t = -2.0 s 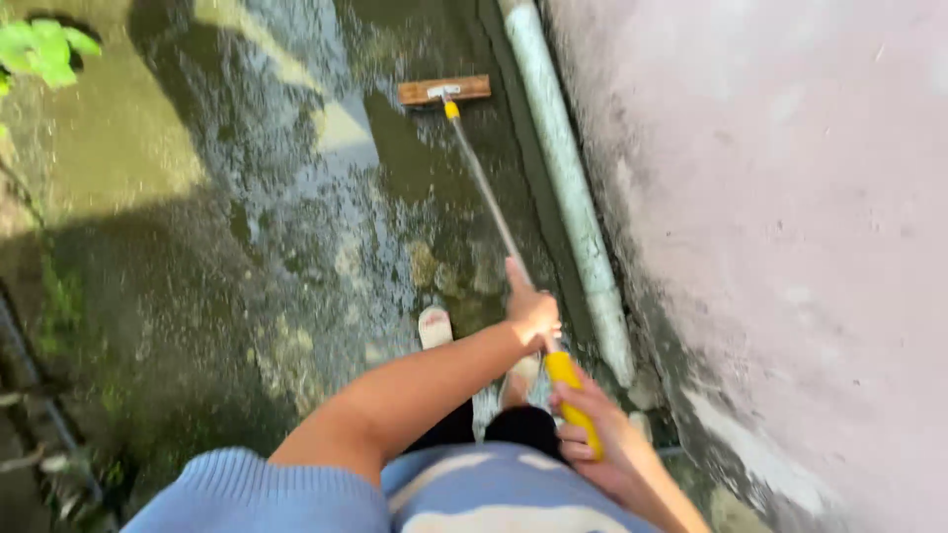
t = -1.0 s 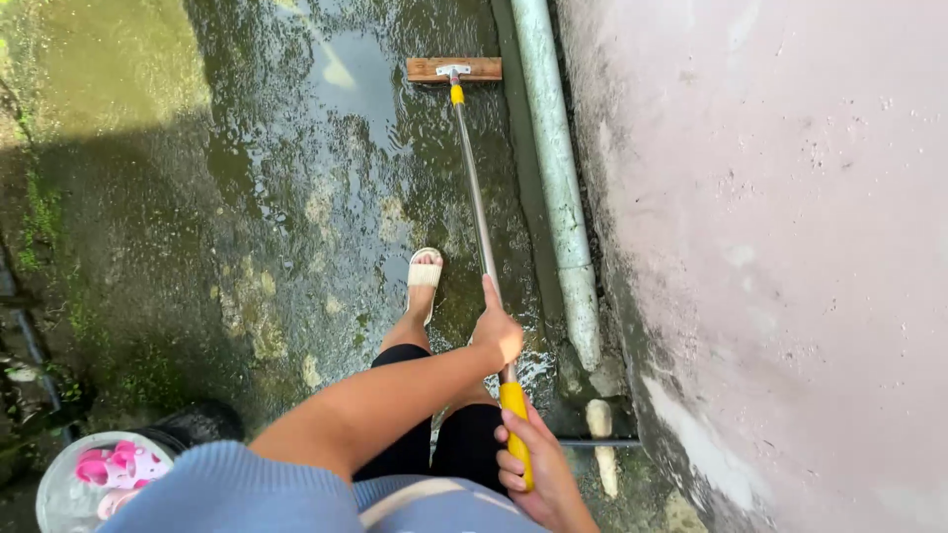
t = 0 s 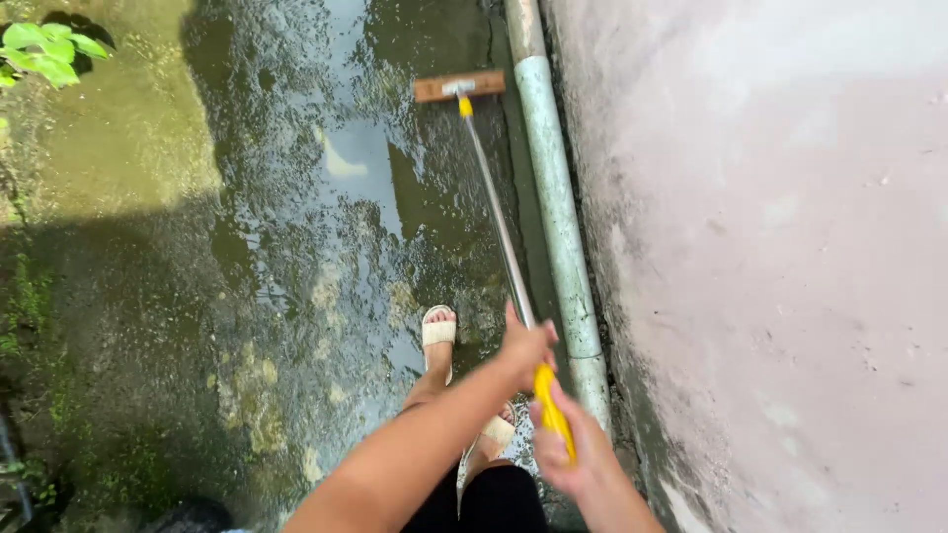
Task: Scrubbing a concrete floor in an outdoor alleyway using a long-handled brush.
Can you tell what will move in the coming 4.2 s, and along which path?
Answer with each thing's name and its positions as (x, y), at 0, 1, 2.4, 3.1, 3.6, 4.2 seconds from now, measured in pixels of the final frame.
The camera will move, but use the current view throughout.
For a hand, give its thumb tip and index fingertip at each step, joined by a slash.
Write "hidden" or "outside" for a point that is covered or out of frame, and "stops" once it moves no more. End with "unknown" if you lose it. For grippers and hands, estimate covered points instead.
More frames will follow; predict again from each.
long-handled scrub brush with yellow grip: (508, 253) (547, 379) (506, 405) (463, 474) outside outside
left hand: (550, 322)/(508, 296) (643, 498)/(567, 441) (593, 496)/(519, 452) outside/(468, 515) outside outside
right hand: (556, 386)/(545, 384) outside outside outside outside outside

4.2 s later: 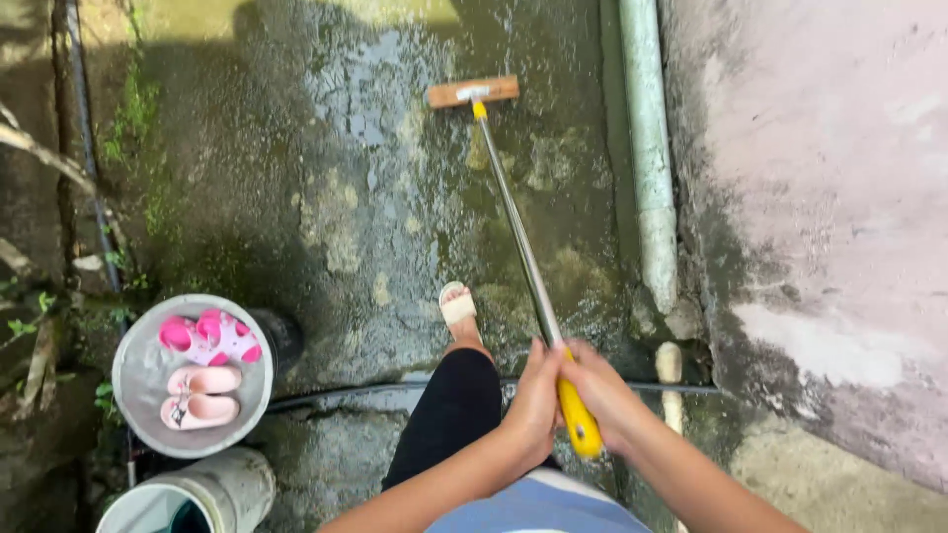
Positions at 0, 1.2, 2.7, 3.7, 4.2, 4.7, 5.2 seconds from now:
long-handled scrub brush with yellow grip: (523, 247) outside outside outside outside outside outside
left hand: (557, 355)/(539, 337) outside outside outside outside outside outside
right hand: (551, 364)/(545, 372) (409, 7)/outside outside outside unknown

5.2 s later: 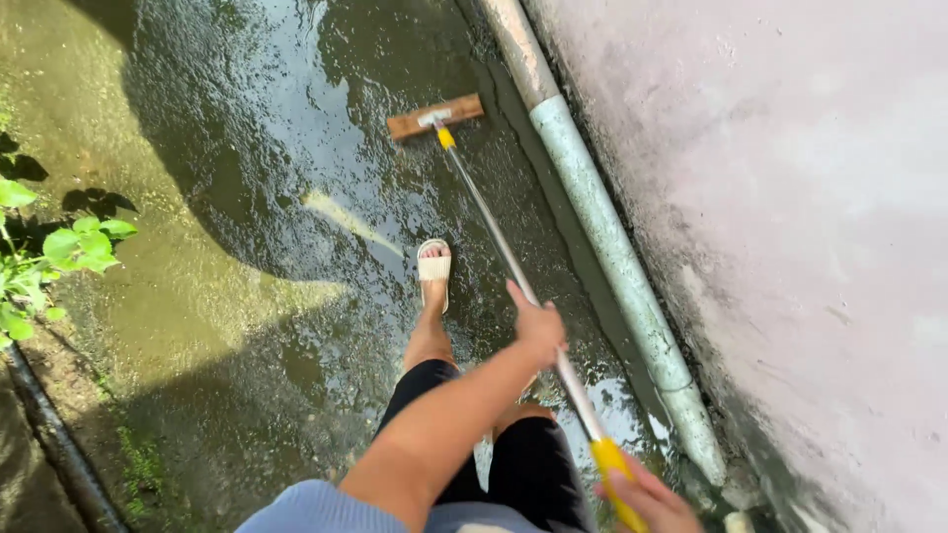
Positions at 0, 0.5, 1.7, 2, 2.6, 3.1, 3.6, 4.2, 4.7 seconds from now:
long-handled scrub brush with yellow grip: (523, 284) (559, 284) (532, 234) (449, 134) (445, 73) (555, 210) (593, 294) (536, 251) (436, 94)
left hand: (550, 311)/(504, 288) (593, 317)/(542, 293) (581, 267)/(526, 242) (488, 173)/(451, 154) (498, 147)/(461, 118) (615, 258)/(570, 221) (656, 353)/(601, 313) (588, 292)/(538, 262) (493, 152)/(453, 129)
right hand: (608, 481)/(605, 455) (673, 490)/(666, 463) (667, 420)/(665, 395) (506, 268)/(510, 256) (516, 197)/(514, 204) (675, 354)/(666, 353) (742, 461)/(721, 454) (644, 396)/(636, 387) (522, 213)/(519, 212)

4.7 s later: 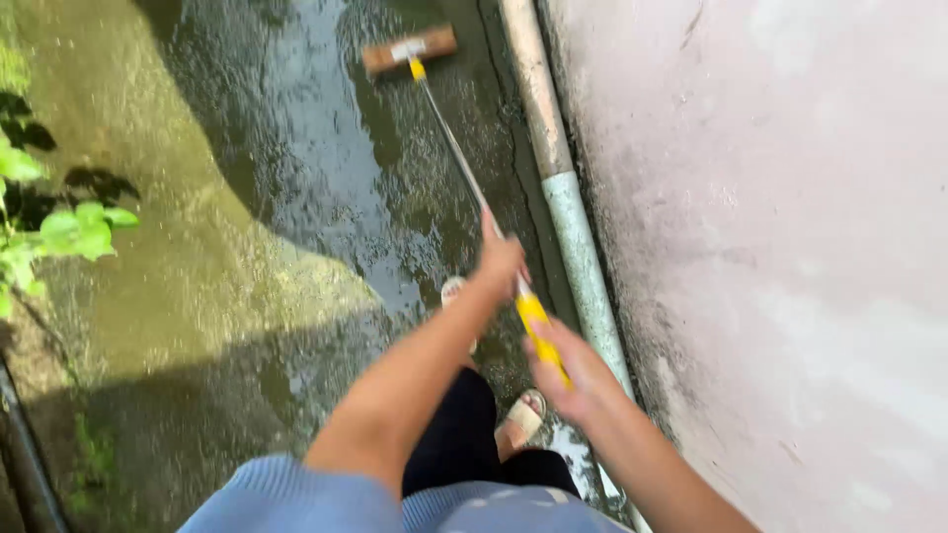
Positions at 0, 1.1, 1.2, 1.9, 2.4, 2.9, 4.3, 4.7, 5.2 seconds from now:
long-handled scrub brush with yellow grip: (477, 194) (496, 140) (504, 162) (490, 144) (463, 189) outside (473, 17) outside outside
left hand: (517, 246)/(483, 215) (544, 219)/(519, 176) (543, 225)/(519, 184) (534, 204)/(505, 176) (515, 229)/(467, 210) (423, 59)/(382, 45) (512, 82)/(473, 59) outside outside
right hand: (539, 330)/(535, 321) (570, 281)/(558, 299) (571, 293)/(551, 298) (565, 267)/(549, 277) (554, 291)/(544, 305) (435, 79)/(427, 97) (536, 118)/(507, 137) outside outside

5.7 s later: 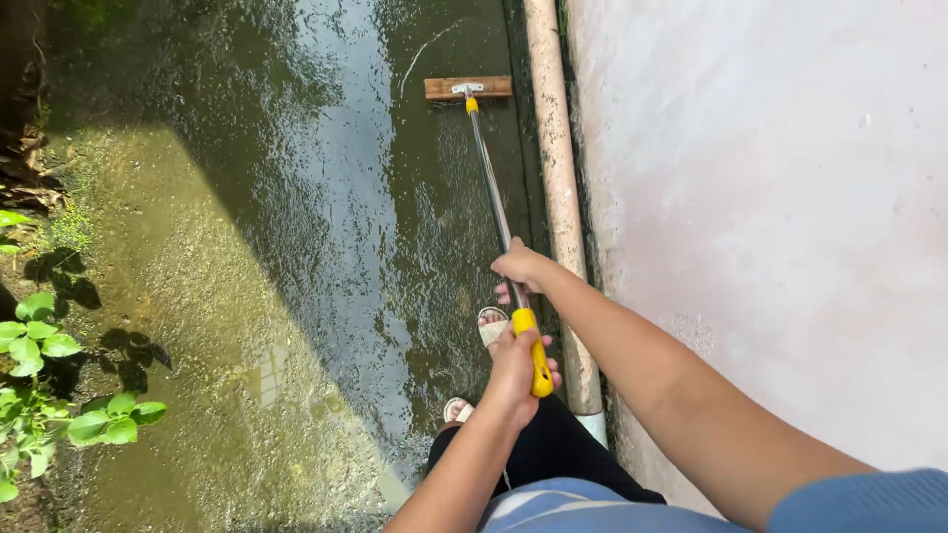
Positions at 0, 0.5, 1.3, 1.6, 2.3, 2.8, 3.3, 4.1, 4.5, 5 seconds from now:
long-handled scrub brush with yellow grip: (502, 224) (493, 292) (526, 489) outside (518, 331) (523, 364) (481, 464) (404, 283) (354, 242) (379, 356)
left hand: (531, 334)/(530, 325) (528, 409)/(488, 376) outside outside (552, 464)/(515, 423) (580, 495)/(529, 449) outside (458, 366)/(407, 334) (398, 334)/(368, 318) (435, 501)/(398, 453)
right hand: (494, 266)/(508, 264) (475, 312)/(487, 328) (504, 466)/(514, 479) outside (500, 355)/(511, 357) (518, 377)/(517, 402) (473, 466)/(479, 488) (404, 288)/(419, 297) (355, 261)/(369, 265) (389, 371)/(404, 377)

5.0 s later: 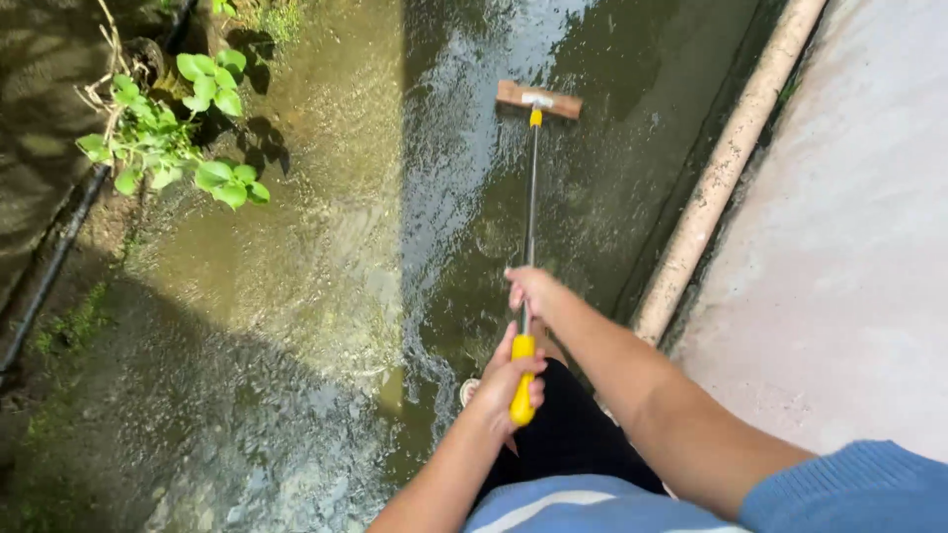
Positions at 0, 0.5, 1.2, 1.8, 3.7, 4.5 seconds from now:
long-handled scrub brush with yellow grip: (530, 244) (512, 320) (506, 203) (475, 128) outside (423, 1)
left hand: (542, 374)/(513, 326) (528, 449)/(491, 395) (548, 279)/(507, 265) (538, 237)/(497, 218) (460, 49)/(429, 58) (474, 63)/(438, 56)
right hand: (509, 271)/(521, 283) (489, 331)/(497, 338) (491, 226)/(496, 231) (467, 165)/(480, 168) (412, 47)/(425, 59) (422, 44)/(434, 54)

